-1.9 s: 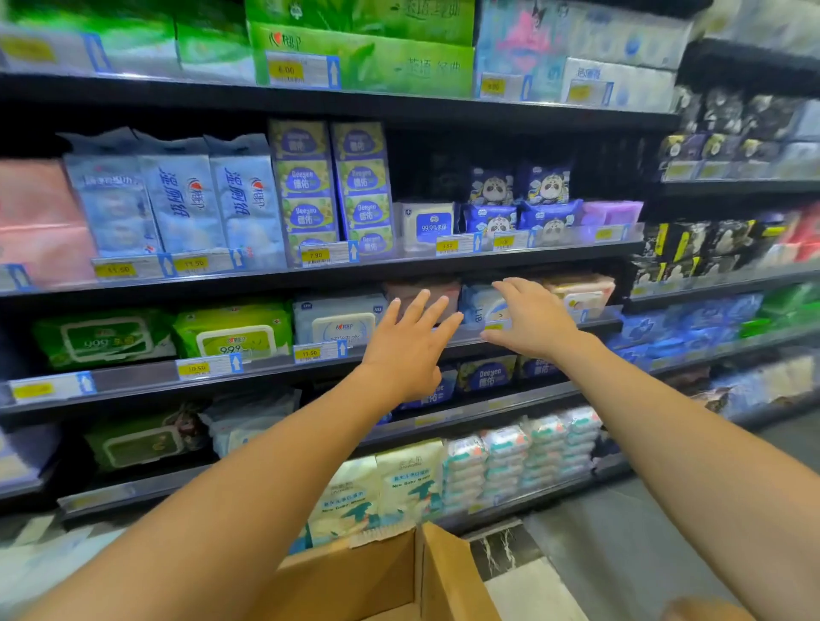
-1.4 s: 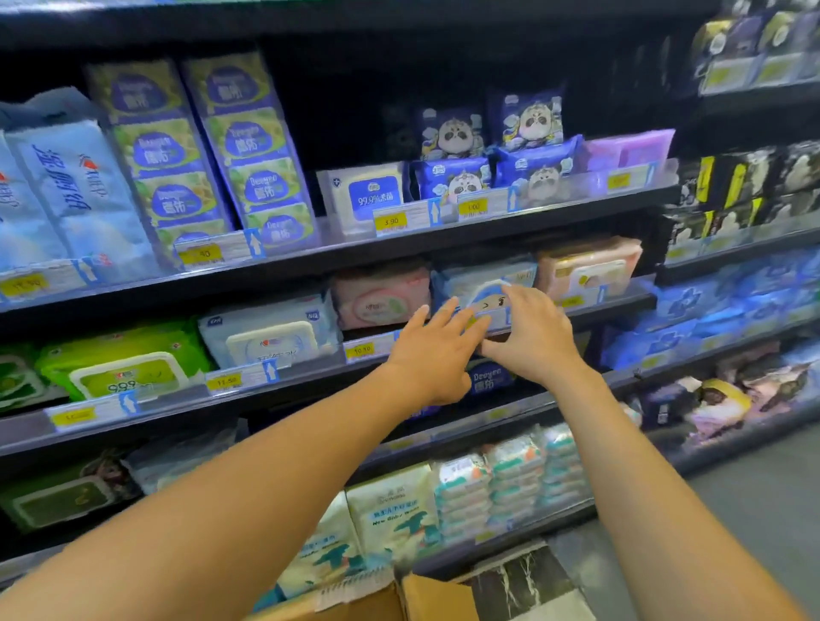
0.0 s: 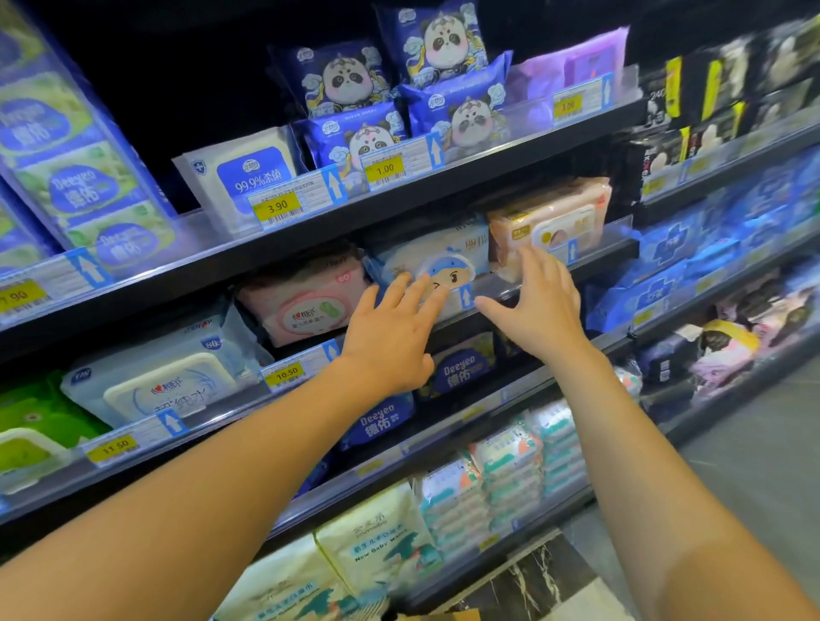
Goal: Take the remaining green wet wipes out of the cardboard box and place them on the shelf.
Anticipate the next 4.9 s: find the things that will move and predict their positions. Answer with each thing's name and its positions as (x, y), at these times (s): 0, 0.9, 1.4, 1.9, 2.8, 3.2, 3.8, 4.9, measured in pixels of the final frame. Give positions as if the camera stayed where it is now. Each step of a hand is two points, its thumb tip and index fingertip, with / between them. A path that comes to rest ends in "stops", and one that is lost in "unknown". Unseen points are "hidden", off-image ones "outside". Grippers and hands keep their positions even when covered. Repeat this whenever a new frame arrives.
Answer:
left hand: (432, 352)/(442, 276) (443, 364)/(455, 302) (487, 426)/(480, 384) (491, 407)/(473, 371) (427, 473)/(418, 426) (319, 536)/(306, 489) (285, 527)/(274, 484) outside/(65, 596)
right hand: (478, 293)/(524, 242) (532, 308)/(546, 286) (498, 370)/(526, 352) (482, 363)/(510, 355) (456, 409)/(472, 377) (359, 491)/(363, 442) (334, 488)/(354, 440) outside/(160, 556)

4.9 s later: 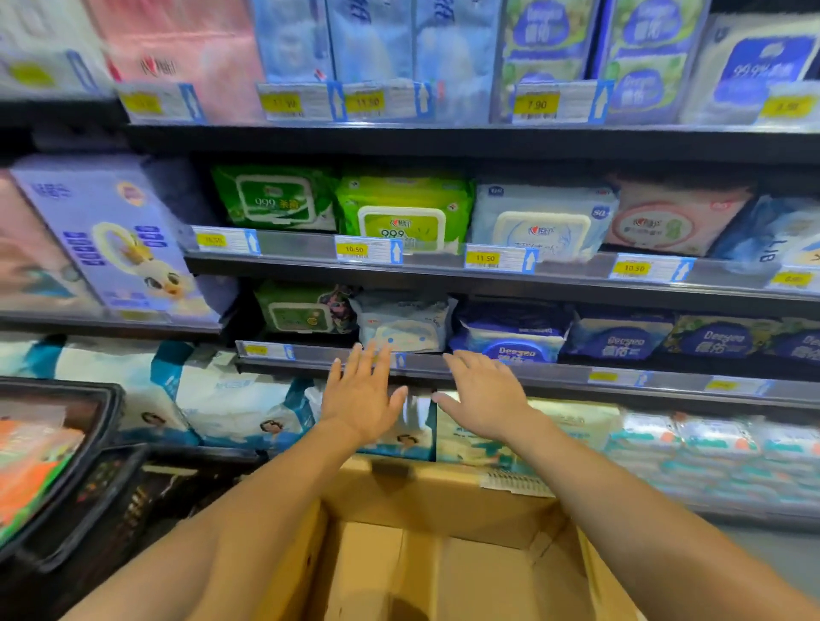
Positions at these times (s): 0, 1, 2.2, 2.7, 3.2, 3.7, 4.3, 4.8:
left hand: (403, 383)/(386, 340) (393, 362)/(378, 327) (296, 343)/(280, 318) (278, 343)/(276, 329) (285, 347)/(285, 324) (285, 349)/(292, 324) (288, 362)/(291, 322) (324, 358)/(328, 298)
right hand: (432, 391)/(447, 351) (411, 370)/(428, 332) (315, 367)/(341, 330) (308, 346)/(337, 341) (289, 358)/(311, 329) (314, 357)/(320, 326) (313, 362)/(323, 329) (380, 358)/(383, 309)

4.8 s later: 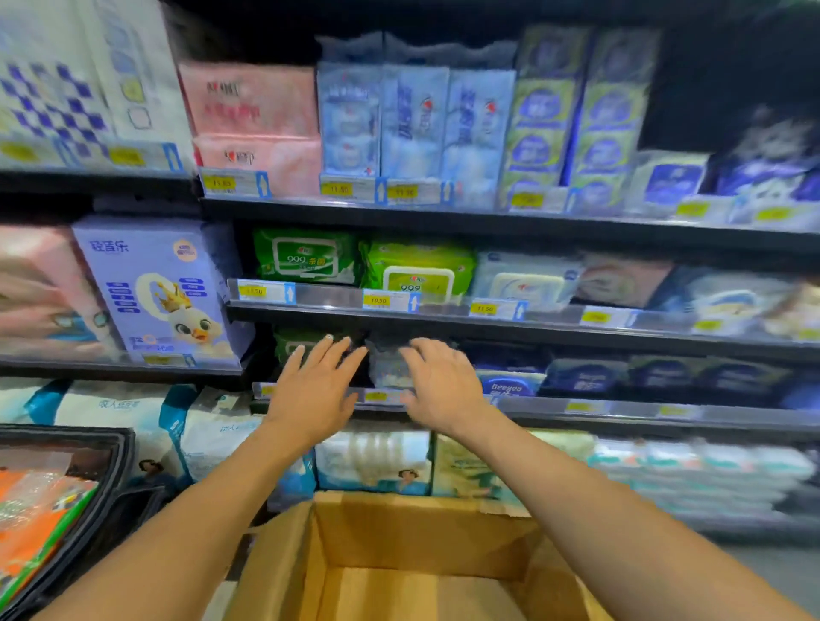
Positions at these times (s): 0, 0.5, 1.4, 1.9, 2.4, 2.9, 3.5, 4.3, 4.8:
left hand: (354, 393)/(357, 342) (578, 273)/(593, 206) (657, 236)/(670, 180) (658, 236)/(677, 177) (664, 237)/(683, 178) (730, 243)/(763, 188) (724, 244)/(758, 186) (780, 231)/outside (808, 259)/outside
right hand: (405, 392)/(404, 351) (642, 268)/(648, 214) (676, 232)/(690, 174) (667, 239)/(683, 174) (678, 238)/(686, 180) (755, 242)/(772, 185) (738, 242)/(758, 189) outside outside

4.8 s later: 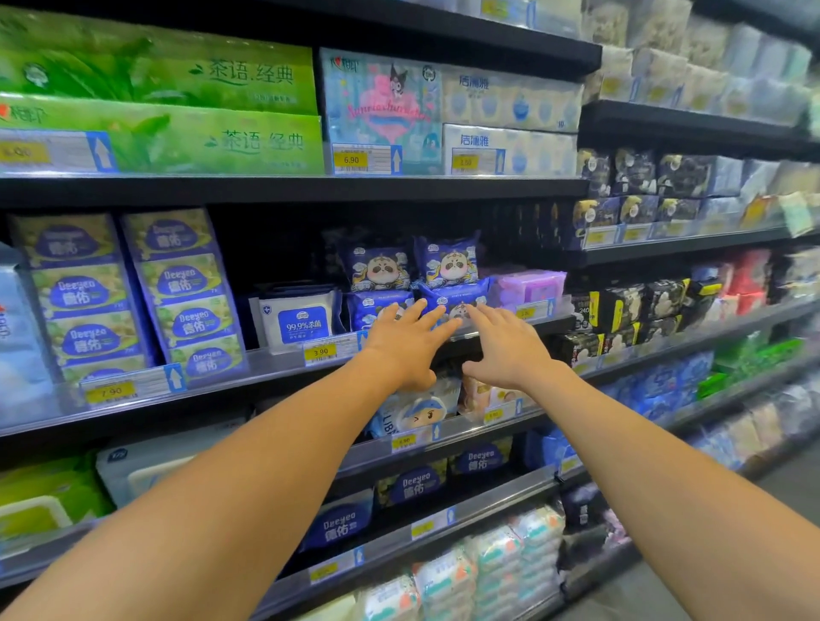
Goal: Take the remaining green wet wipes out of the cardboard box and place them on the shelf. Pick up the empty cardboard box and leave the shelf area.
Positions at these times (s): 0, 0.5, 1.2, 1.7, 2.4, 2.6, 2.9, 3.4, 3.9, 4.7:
left hand: (434, 371)/(457, 312) (436, 366)/(456, 309) (457, 359)/(482, 309) (455, 362)/(472, 309) (461, 363)/(474, 310) (464, 359)/(467, 308) (425, 352)/(429, 291) (159, 470)/(158, 367) outside outside
right hand: (463, 363)/(470, 302) (460, 357)/(469, 301) (511, 344)/(536, 302) (500, 335)/(529, 290) (499, 341)/(526, 293) (497, 350)/(520, 298) (469, 353)/(492, 290) (304, 412)/(331, 305) outside outside

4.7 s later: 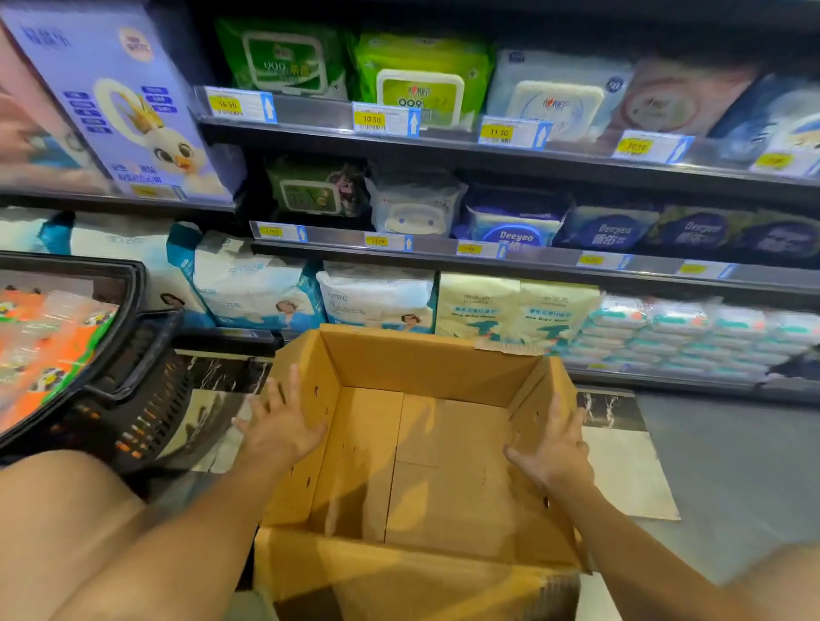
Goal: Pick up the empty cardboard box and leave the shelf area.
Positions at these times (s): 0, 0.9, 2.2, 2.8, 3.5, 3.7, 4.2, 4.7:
open brown cardboard box: (423, 474) (429, 438) outside hidden hidden hidden hidden hidden
left hand: (328, 418)/(289, 361) (306, 413)/(299, 352) outside unknown
right hand: (503, 448)/(562, 392) (554, 440)/(571, 402) outside unknown

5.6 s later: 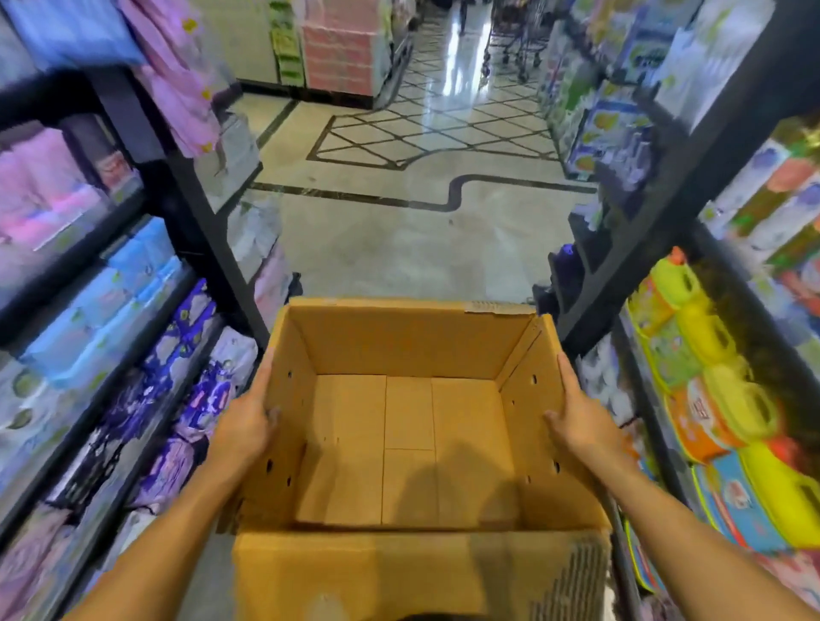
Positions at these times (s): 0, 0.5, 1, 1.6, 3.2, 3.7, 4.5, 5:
open brown cardboard box: (416, 455) (433, 251) (422, 154) (361, 92) (224, 98) (226, 142) (225, 174) (224, 176)
left hand: (275, 407)/(262, 344) (348, 218)/(340, 184) (348, 141)/(341, 105) (302, 84)/(290, 55) (184, 113)/(166, 110) (190, 156)/(178, 158) (204, 195)/(184, 187) (206, 197)/(187, 191)

